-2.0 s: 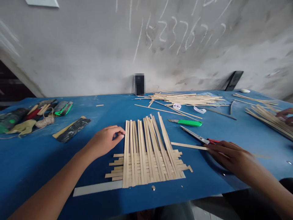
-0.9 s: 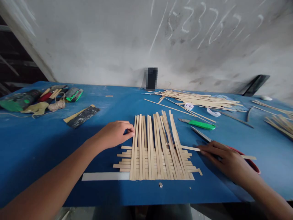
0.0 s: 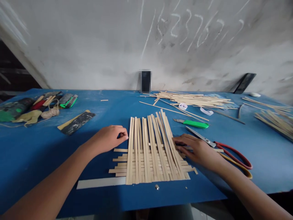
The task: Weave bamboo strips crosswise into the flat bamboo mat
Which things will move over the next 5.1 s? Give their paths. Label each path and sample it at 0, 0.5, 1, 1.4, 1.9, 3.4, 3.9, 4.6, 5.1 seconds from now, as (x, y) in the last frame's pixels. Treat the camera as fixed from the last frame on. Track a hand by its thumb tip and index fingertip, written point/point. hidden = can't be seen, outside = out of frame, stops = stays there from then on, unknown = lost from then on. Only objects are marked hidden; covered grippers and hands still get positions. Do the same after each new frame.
flat pale bamboo strip: (185, 147) (187, 148) (179, 145) (192, 148) (181, 149) (161, 144) (152, 146) (158, 144) (158, 144)
left hand: (126, 136)/(124, 141) (120, 152)/(118, 151) (124, 150)/(122, 152) (126, 146)/(123, 150) (126, 146)/(123, 149) (117, 159)/(117, 153) (121, 154)/(119, 149) (121, 172)/(123, 149) (123, 170)/(129, 149)
right hand: (179, 146)/(170, 141) (208, 150)/(203, 150) (198, 145)/(193, 145) (208, 147)/(203, 148) (198, 147)/(193, 149) (187, 142)/(183, 144) (180, 142)/(175, 144) (181, 156)/(176, 147) (189, 160)/(184, 150)

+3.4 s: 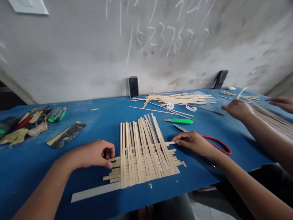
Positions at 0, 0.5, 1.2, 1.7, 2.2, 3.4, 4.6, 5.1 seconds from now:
flat pale bamboo strip: (152, 146) (144, 149) (149, 146) (149, 146) (149, 146) (146, 150) (145, 149) (144, 153)
left hand: (111, 167)/(111, 160) (114, 161)/(112, 156) (116, 179)/(115, 156) (117, 176)/(120, 155) (123, 176)/(127, 154) (119, 153)/(120, 153) (115, 151)/(114, 156) (118, 156)/(120, 158)
right hand: (174, 141)/(171, 142) (167, 141)/(164, 144) (170, 154)/(165, 146) (177, 157)/(173, 148) (176, 158)/(171, 148) (173, 141)/(171, 142) (171, 141)/(172, 145) (171, 147)/(166, 147)

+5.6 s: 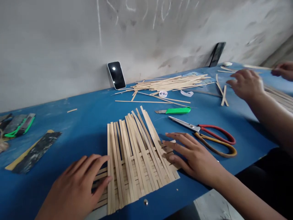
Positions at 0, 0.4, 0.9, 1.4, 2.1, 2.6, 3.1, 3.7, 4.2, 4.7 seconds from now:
flat pale bamboo strip: (139, 155) (139, 155) (139, 155) (139, 155) (139, 157) (137, 159) stops
left hand: (111, 176)/(110, 163) (141, 174)/(142, 148) (100, 171)/(102, 166) (101, 179)/(106, 181) (105, 177)/(106, 181) (103, 176)/(104, 184) (105, 181)/(109, 181) (141, 206)/(136, 181) unknown
right hand: (169, 156)/(161, 146) (146, 150)/(134, 143) (142, 151)/(131, 137) (142, 152)/(130, 146) (143, 153)/(130, 146) (144, 153)/(131, 147) (154, 157)/(141, 152) (149, 194)/(143, 185) (143, 190)/(135, 176) (147, 187)/(141, 179)

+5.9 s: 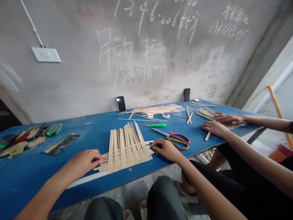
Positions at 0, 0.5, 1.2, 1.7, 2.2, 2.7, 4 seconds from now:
left hand: (103, 159)/(103, 164) (104, 153)/(101, 157) (106, 151)/(105, 155) (103, 161)/(102, 164) (104, 157)/(105, 160) (105, 155)/(105, 157) (104, 159)/(104, 162)
right hand: (155, 147)/(152, 147) (153, 145)/(150, 146) (150, 146)/(151, 148) stops

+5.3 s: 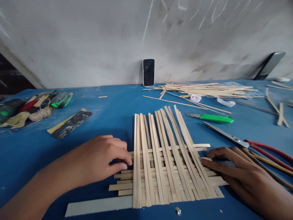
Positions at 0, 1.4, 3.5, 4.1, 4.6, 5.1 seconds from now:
right hand: (219, 171)/(198, 162) (224, 176)/(206, 171) (220, 175)/(204, 170) (220, 175)/(204, 169) (218, 171)/(202, 163) (217, 171)/(203, 164)

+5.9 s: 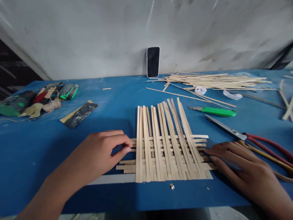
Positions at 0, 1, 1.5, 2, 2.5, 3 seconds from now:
left hand: (127, 147)/(127, 152) (127, 153)/(124, 159) (132, 152)/(123, 156) (128, 156)/(123, 158) (126, 154)/(125, 159) (129, 166)/(131, 165)
right hand: (211, 159)/(203, 152) (210, 163)/(198, 152) (226, 142)/(218, 140) (208, 150)/(203, 149) (204, 150)/(199, 150) (207, 161)/(200, 156)

